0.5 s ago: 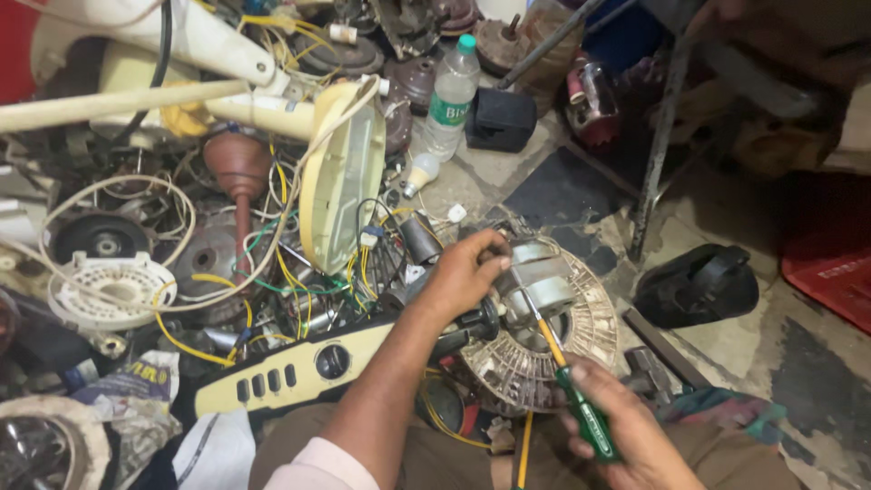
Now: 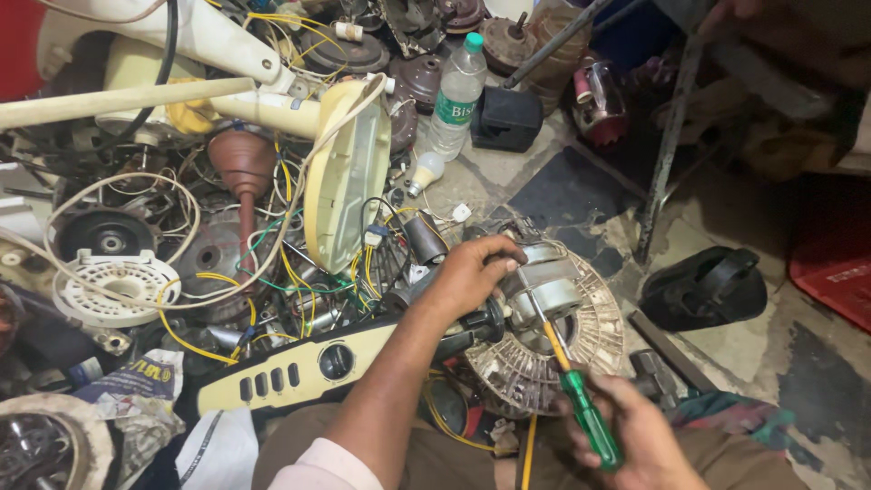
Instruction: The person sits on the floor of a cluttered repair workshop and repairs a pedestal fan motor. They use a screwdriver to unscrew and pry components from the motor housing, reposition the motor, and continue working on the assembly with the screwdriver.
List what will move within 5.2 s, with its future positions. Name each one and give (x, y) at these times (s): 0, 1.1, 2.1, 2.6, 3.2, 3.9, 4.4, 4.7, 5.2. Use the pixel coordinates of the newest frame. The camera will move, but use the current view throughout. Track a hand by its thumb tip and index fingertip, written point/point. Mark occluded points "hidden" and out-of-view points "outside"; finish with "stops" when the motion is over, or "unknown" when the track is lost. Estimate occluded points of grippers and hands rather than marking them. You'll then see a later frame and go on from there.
green-handled screwdriver with yellow shaft sleeve: (566, 367) (566, 363) (562, 367) (559, 352) (559, 363) (557, 315) (625, 321) (603, 307) (603, 302)
left hand: (517, 265)/(522, 259) (515, 269)/(525, 257) (515, 266)/(514, 255) (514, 265)/(514, 253) (509, 258)/(508, 248) (501, 249)/(510, 245) (515, 245)/(515, 239) (516, 260)/(529, 252) (529, 270)/(537, 259)
right hand: (587, 368)/(560, 376) (568, 379)/(561, 356) (586, 369)/(564, 360) (547, 346)/(552, 346) (546, 333)/(544, 331) (534, 308)/(546, 297) (579, 310)/(586, 302) (556, 288)/(563, 264) (569, 280)/(573, 258)

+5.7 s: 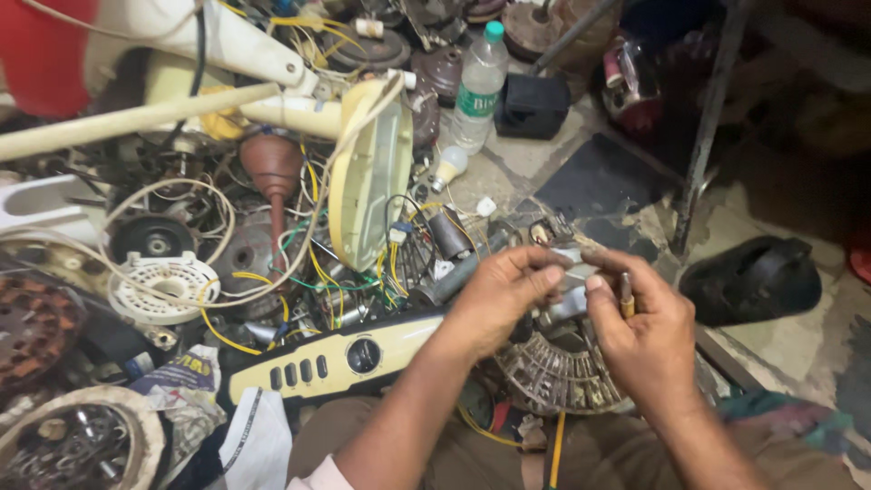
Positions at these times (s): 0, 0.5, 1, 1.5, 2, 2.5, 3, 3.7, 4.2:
green-handled screwdriver with yellow shaft sleeve: (627, 306) (658, 427) (704, 484) (698, 336) (707, 330) (710, 320) (662, 400) (646, 358) (648, 365)
long thin metal screw: (572, 275) (597, 397) (666, 482) hidden hidden hidden hidden hidden hidden
left hand: (558, 273)/(568, 267) (580, 400)/(579, 383) (657, 489)/(672, 473) (614, 366)/(625, 322) (629, 323)/(615, 259) (631, 320)/(616, 257) (631, 318)/(615, 256) (620, 318)/(619, 256) (622, 315)/(620, 259)
right hand: (595, 281)/(595, 256) (630, 400)/(613, 370) (668, 463)/(642, 442) (686, 303)/(675, 289) (687, 293)/(677, 284) (706, 277)/(691, 284) (670, 408)/(639, 385) (659, 378)/(635, 338) (675, 378)/(636, 339)

